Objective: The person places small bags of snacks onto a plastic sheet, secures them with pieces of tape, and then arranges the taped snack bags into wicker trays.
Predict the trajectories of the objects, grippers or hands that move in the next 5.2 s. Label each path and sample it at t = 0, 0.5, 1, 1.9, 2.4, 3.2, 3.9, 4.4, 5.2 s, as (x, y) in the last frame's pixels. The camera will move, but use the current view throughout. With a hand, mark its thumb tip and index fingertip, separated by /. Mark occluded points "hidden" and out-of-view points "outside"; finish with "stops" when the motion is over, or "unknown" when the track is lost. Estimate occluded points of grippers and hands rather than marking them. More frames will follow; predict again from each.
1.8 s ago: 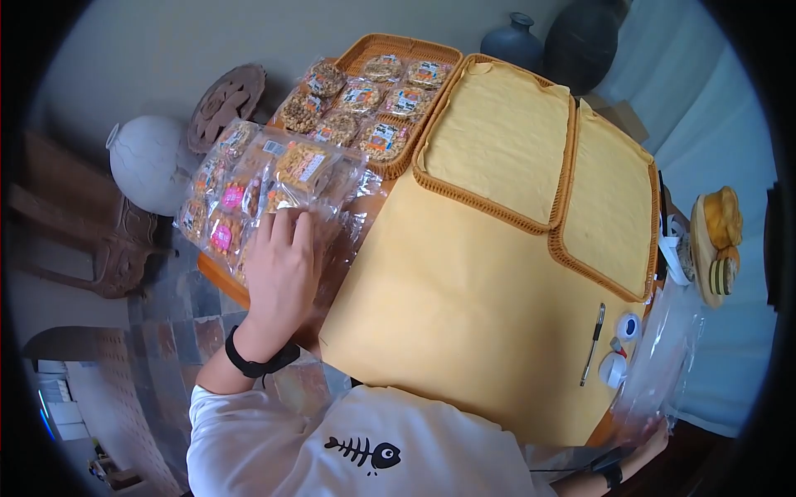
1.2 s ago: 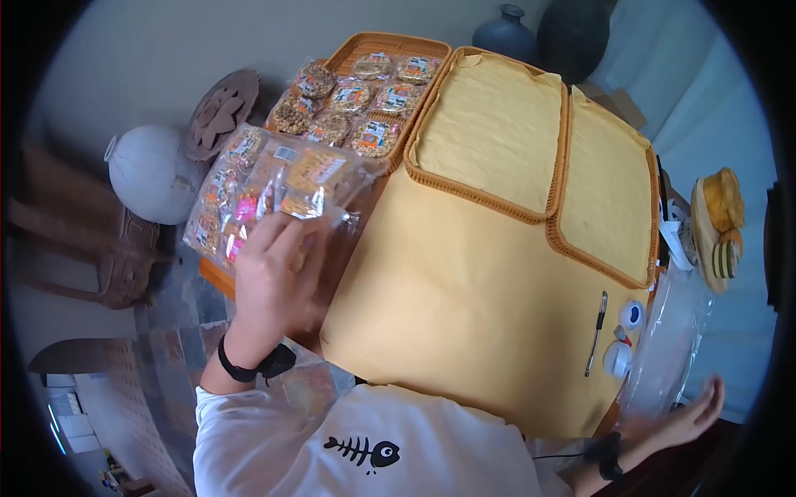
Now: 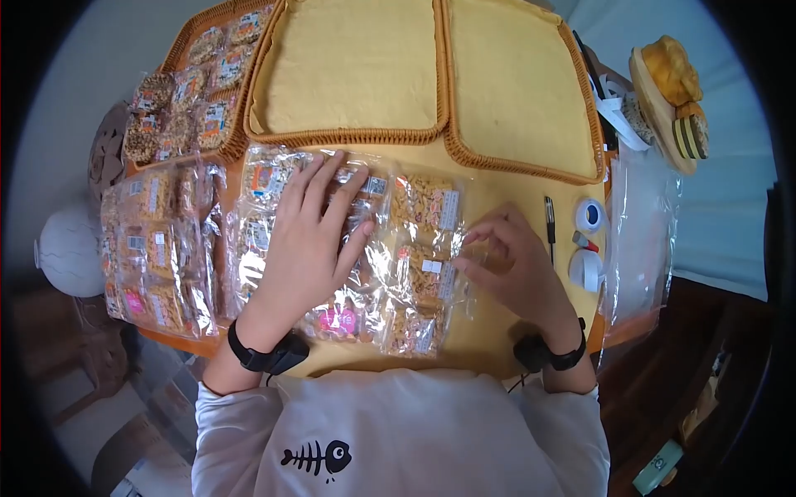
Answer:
small white sticker: (432, 266) (432, 266) (429, 266) (425, 266) (422, 268) (411, 282) (439, 294) hidden hidden
left hand: (364, 221)/(361, 170) (412, 289)/(414, 266) (422, 281)/(424, 267) (411, 273)/(406, 263) (408, 272)/(401, 262) (402, 284)/(396, 273) (428, 297)/(427, 286) stops
right hand: (462, 262)/(474, 246) (445, 284)/(447, 276) (442, 284)/(441, 277) (443, 286)/(444, 277) (446, 288)/(456, 281) (462, 271)/(469, 264) (439, 307)/(441, 297) (633, 190)/(635, 185) (606, 167)/(606, 166)

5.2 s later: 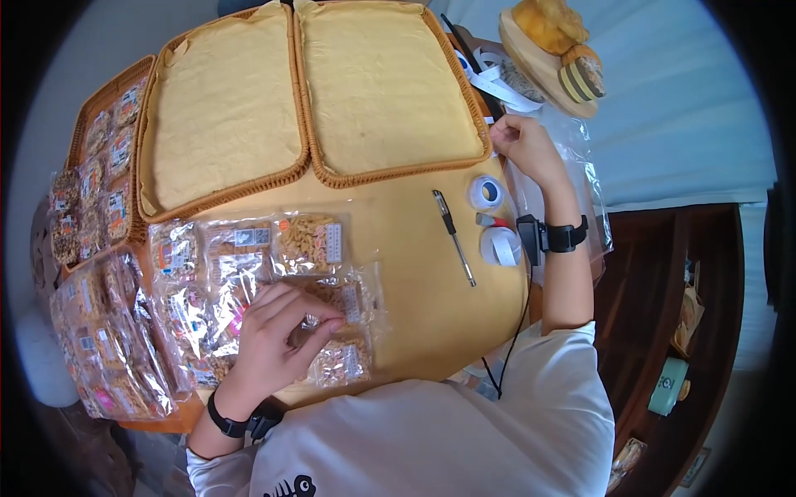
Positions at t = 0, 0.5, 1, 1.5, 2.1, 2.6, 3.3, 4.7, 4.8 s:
large clear plastic bag: (259, 298) (259, 298) (257, 303) (229, 312) (229, 312) (229, 312) (255, 309) (270, 295) (270, 295)
yellow square snack packet: (330, 299) (330, 299) (329, 307) (364, 295) (49, 184) (64, 151) (48, 164) (68, 147) (62, 132)
yellow square snack packet: (310, 242) (310, 242) (310, 242) (310, 242) (310, 242) (310, 242) (310, 242) (451, 206) (455, 186)
left hand: (337, 325)/(330, 319) (286, 304)/(282, 288) (253, 274)/(239, 233) (297, 328)/(257, 251) (53, 187)/(35, 179) (57, 157)/(47, 141) (228, 282)/(234, 253) (70, 141)/(70, 138) (62, 131)/(64, 124)
right hand: (495, 139)/(495, 138) (513, 137)/(515, 127) (365, 294)/(368, 269) (443, 238)/(461, 233) (388, 260)/(388, 252) (373, 297)/(370, 288) (347, 267)/(354, 268) (493, 220)/(508, 234) (499, 201)/(512, 219)

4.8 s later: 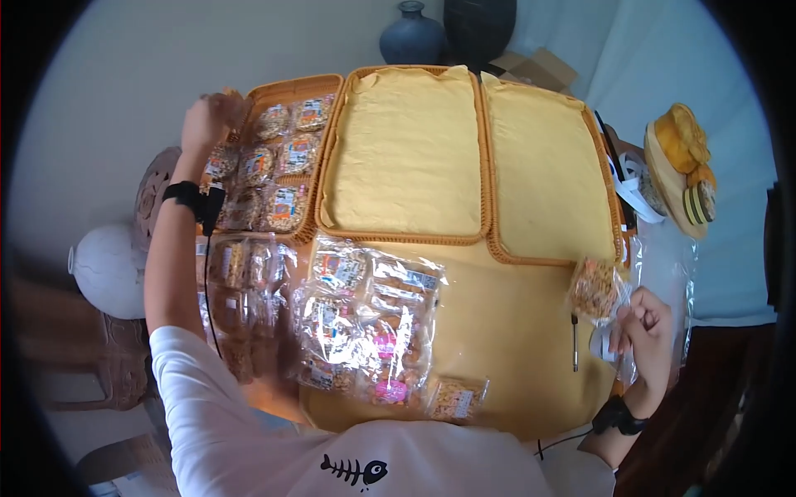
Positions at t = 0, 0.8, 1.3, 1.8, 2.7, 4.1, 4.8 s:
large clear plastic bag: (396, 327) (396, 327) (396, 327) (396, 327) (396, 327) (419, 327) (422, 330)
yellow square snack packet: (233, 107) (452, 207) (437, 205) (444, 184) (537, 224) (531, 217) (531, 217)
yellow square snack packet: (596, 288) (563, 234) (508, 209) (535, 227) hidden hidden hidden
yellow square snack packet: (456, 399) (456, 399) (456, 399) (456, 399) (456, 399) (580, 227) (561, 236)
left hand: (229, 105)/(231, 99) (419, 220)/(424, 200) (412, 207)/(408, 165) (436, 211)/(429, 159) (529, 248)/(526, 195) (407, 357)/(419, 313) (380, 321)/(387, 292)
right hand: (620, 306)/(626, 323) (588, 258)/(591, 270) (531, 225)/(536, 236) (555, 238)/(561, 246) (572, 291)/(574, 273) (586, 219)/(584, 208) (468, 343)/(454, 324)

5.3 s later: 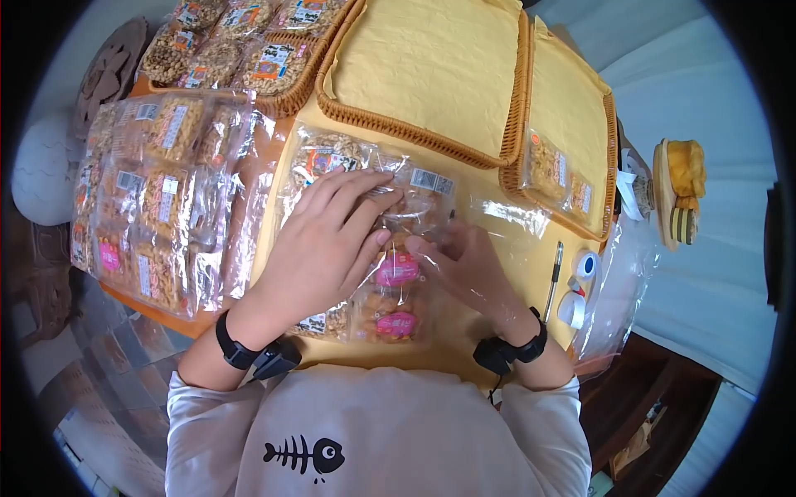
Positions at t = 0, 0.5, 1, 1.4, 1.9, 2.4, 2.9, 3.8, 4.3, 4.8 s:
pink-label snack packet: (397, 266) (520, 294) (537, 137) (469, 113) (469, 113) (469, 113) hidden hidden hidden hidden
pink-label snack packet: (394, 321) (394, 321) (394, 321) (394, 321) (394, 321) (394, 321) (394, 321) (396, 313) (567, 116) (395, 67)
brown snack packet with barcode: (418, 196) (490, 228) (484, 236) (484, 236) (474, 232) (488, 248) (480, 106) (473, 112) stops
left hand: (377, 232)/(394, 194) (379, 233)/(394, 195) (379, 233)/(391, 198) (379, 232)/(389, 200) (379, 231)/(391, 199) (377, 230)/(388, 200) (374, 232)/(388, 201) (363, 229)/(381, 197) stops
right hand: (409, 248)/(413, 241) (536, 265)/(534, 269) (566, 126)/(559, 132) (520, 111)/(540, 99) (493, 268)/(501, 237) (503, 275)/(512, 234) (496, 139)/(517, 87) (442, 315)/(435, 291) (630, 113)/(622, 118) (432, 45)/(439, 63)

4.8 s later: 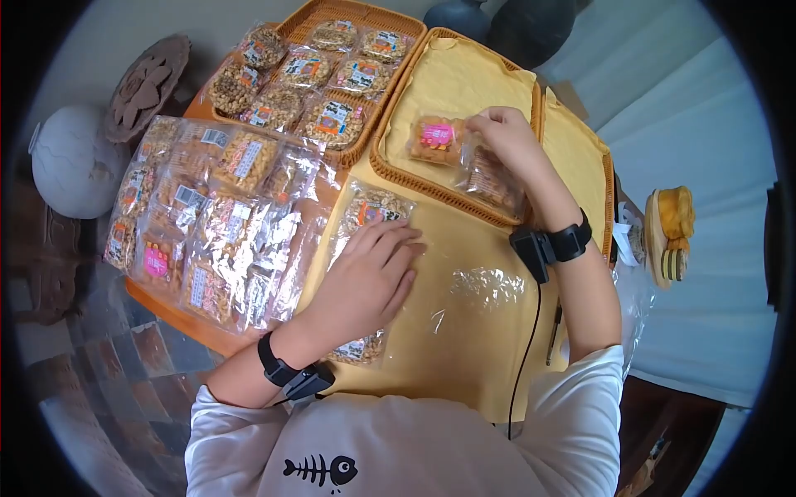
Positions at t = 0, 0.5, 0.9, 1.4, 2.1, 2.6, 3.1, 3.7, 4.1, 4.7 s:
large clear plastic bag: (435, 288) (433, 287) (424, 291) (416, 293) (421, 298) (419, 296) (432, 293) (422, 295) stops
pink-label snack packet: (437, 138) (416, 146) stops
round seed cake packet: (377, 211) (377, 211) (377, 211) (377, 211) (410, 263) (392, 282) (602, 308) (493, 325) (344, 207) (281, 104)
round seed cake packet: hidden hidden (384, 292) (384, 292) (384, 292) (377, 304) (601, 319) (514, 339) (551, 309) (535, 299)
left hand: (410, 274)/(421, 247) (390, 253)/(400, 228) (359, 226)/(358, 183) (356, 220)/(353, 183) (377, 225)/(384, 212) (377, 226)/(385, 212) (385, 240)/(368, 199) (496, 379)/(491, 293) (359, 230)/(340, 178) (276, 97)/(255, 99)
right hand: (466, 121)/(469, 135) (536, 179)/(535, 169) (505, 320)/(490, 298) (453, 277)/(417, 250) (416, 275)/(413, 266) (395, 305)/(402, 264) (608, 320)/(617, 300) (508, 353)/(526, 300) (549, 315)/(549, 287) (537, 311)/(536, 284)

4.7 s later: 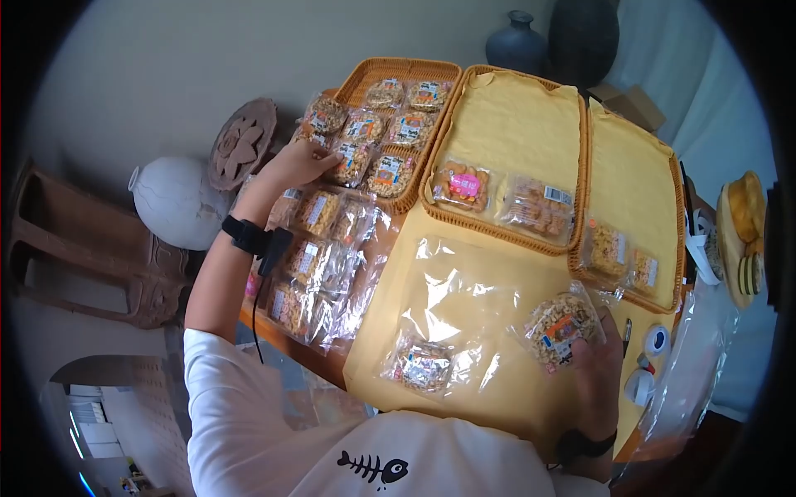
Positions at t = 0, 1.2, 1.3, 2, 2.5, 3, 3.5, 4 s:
large clear plastic bag: (479, 323) (479, 323) (479, 323) (479, 323) (479, 323) (467, 332) (466, 328) (435, 327)
round seed cake packet: (562, 328) (391, 155) (389, 161) (383, 165) stops
round seed cake packet: (424, 367) (424, 367) (424, 367) (424, 367) (424, 367) (424, 367) (464, 362) (698, 328)
left hand: (339, 158)/(325, 159) (395, 178)/(402, 129) (393, 191)/(403, 142) (413, 206)/(421, 159) (422, 286)/(416, 251) (422, 279)/(441, 272) (418, 277)/(439, 270) (422, 307)/(398, 244)
right hand: (571, 342)/(579, 314) (560, 350)/(558, 339) (564, 347)/(563, 338) (612, 335)/(605, 332) (600, 329)/(587, 323) (468, 372)/(460, 352) (495, 367)/(499, 349) (728, 360)/(722, 360)

